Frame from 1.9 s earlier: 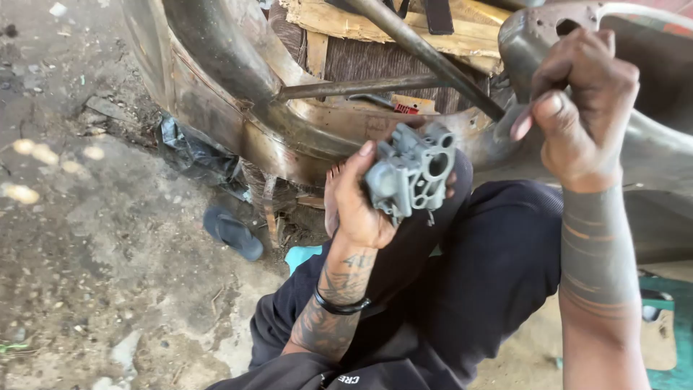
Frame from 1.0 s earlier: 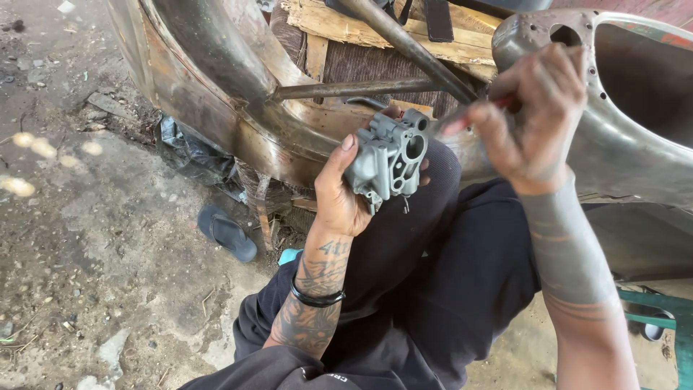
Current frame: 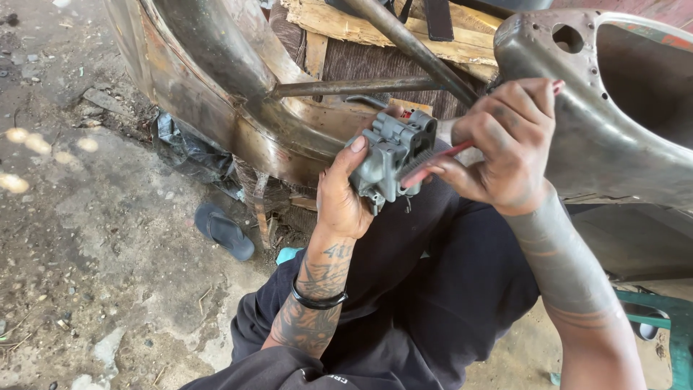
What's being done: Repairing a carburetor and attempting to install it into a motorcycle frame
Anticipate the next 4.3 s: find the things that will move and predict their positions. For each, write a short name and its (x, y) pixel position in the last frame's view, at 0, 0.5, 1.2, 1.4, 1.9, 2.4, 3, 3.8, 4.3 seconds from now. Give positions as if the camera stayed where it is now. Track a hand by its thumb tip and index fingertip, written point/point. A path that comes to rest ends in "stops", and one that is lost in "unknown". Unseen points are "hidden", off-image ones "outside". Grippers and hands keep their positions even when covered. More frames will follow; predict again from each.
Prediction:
red-handled wire brush: (472, 142) (473, 123) (494, 116) (476, 120) (490, 111) (502, 109) (469, 154) (465, 153) (476, 132)
left hand: (361, 137)/(397, 108) (360, 137)/(396, 111) (356, 135)/(396, 105) (357, 134)/(397, 106) (357, 135)/(396, 107) (355, 132)/(396, 106) stops
right hand: (431, 172)/(461, 136) (411, 154)/(460, 126) (457, 135)/(487, 118) (412, 148)/(467, 124) (422, 132)/(480, 115) (458, 113)/(494, 112) (419, 181)/(460, 155) (419, 173)/(463, 153) (420, 158)/(465, 133)

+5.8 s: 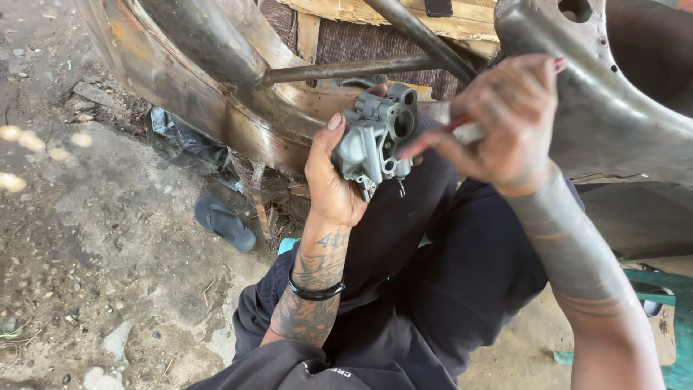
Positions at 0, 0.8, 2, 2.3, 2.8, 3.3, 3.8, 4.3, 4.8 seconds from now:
red-handled wire brush: (471, 118) (492, 90) (505, 86) (494, 98) (497, 99) (478, 120) (498, 91) (490, 110) (470, 124)
right hand: (403, 150)/(457, 118) (435, 106)/(486, 87) (465, 87)/(501, 78) (449, 107)/(486, 90) (442, 124)/(490, 88) (424, 145)/(468, 114) (451, 100)/(485, 84) (438, 130)/(476, 100) (414, 159)/(458, 118)

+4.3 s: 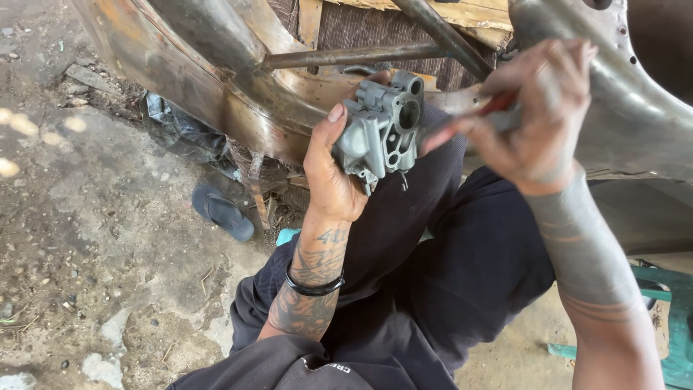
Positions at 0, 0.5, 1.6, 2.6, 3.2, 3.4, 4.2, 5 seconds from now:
red-handled wire brush: (501, 102) (480, 116) (480, 115) (493, 114) (491, 101) (488, 117) (478, 129) (482, 126)
right hand: (446, 122)/(486, 91) (419, 153)/(467, 110) (429, 134)/(465, 108) (448, 136)/(480, 100) (439, 134)/(483, 82) (437, 164)/(474, 97) (419, 182)/(463, 111) (421, 174)/(465, 108)

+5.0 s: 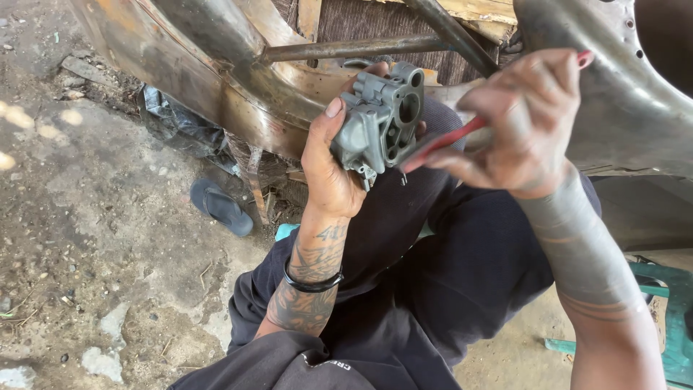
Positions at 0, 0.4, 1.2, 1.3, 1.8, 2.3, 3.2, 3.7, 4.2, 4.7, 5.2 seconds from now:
red-handled wire brush: (486, 120) (491, 117) (487, 117) (498, 93) (514, 83) (489, 114) (485, 107) (511, 86) (498, 105) (484, 110) (508, 80)
right hand: (423, 169)/(468, 102) (421, 168)/(474, 103) (417, 165)/(471, 103) (435, 130)/(487, 73) (463, 104)/(511, 62) (434, 155)/(476, 96) (429, 147)/(472, 92) (458, 106)/(504, 66) (448, 145)/(483, 85) (428, 150)/(469, 97) (436, 111)/(504, 53)

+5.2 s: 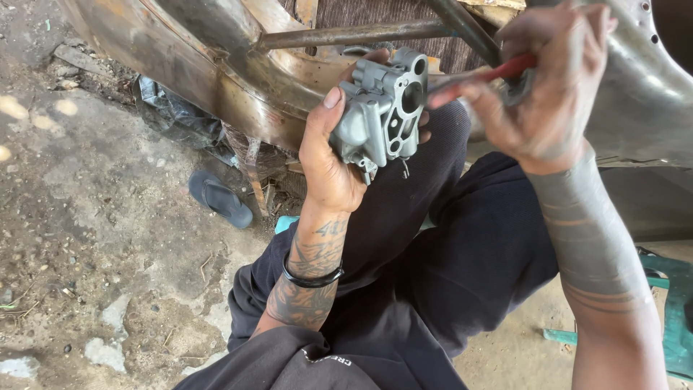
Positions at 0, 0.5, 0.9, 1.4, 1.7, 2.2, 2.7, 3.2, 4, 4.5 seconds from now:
red-handled wire brush: (515, 67) (536, 56) (537, 56) (510, 85) (531, 66) (503, 90) (508, 77) (528, 67) (526, 74) (490, 109)
right hand: (438, 101)/(512, 38) (481, 68)/(557, 0) (489, 71)/(542, 19) (460, 122)/(501, 60) (480, 89)/(537, 35) (447, 126)/(493, 62) (441, 111)/(500, 54) (472, 84)/(539, 30) (465, 98)/(522, 49) (439, 150)/(479, 88)

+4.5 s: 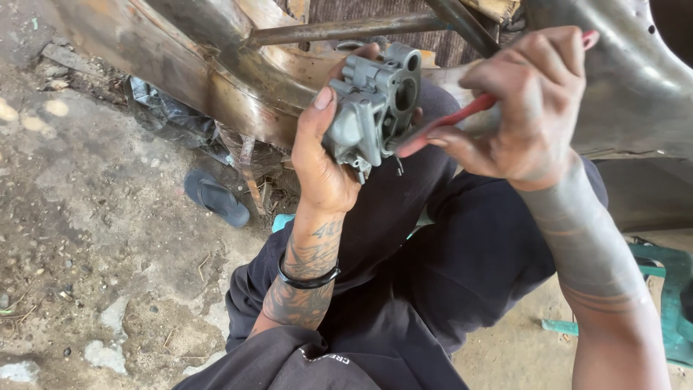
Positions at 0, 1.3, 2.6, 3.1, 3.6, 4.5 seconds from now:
red-handled wire brush: (485, 102) (527, 49) (500, 89) (490, 98) stops
right hand: (434, 146)/(474, 81) (478, 65)/(535, 6) (435, 119)/(493, 69) (434, 130)/(474, 79) stops

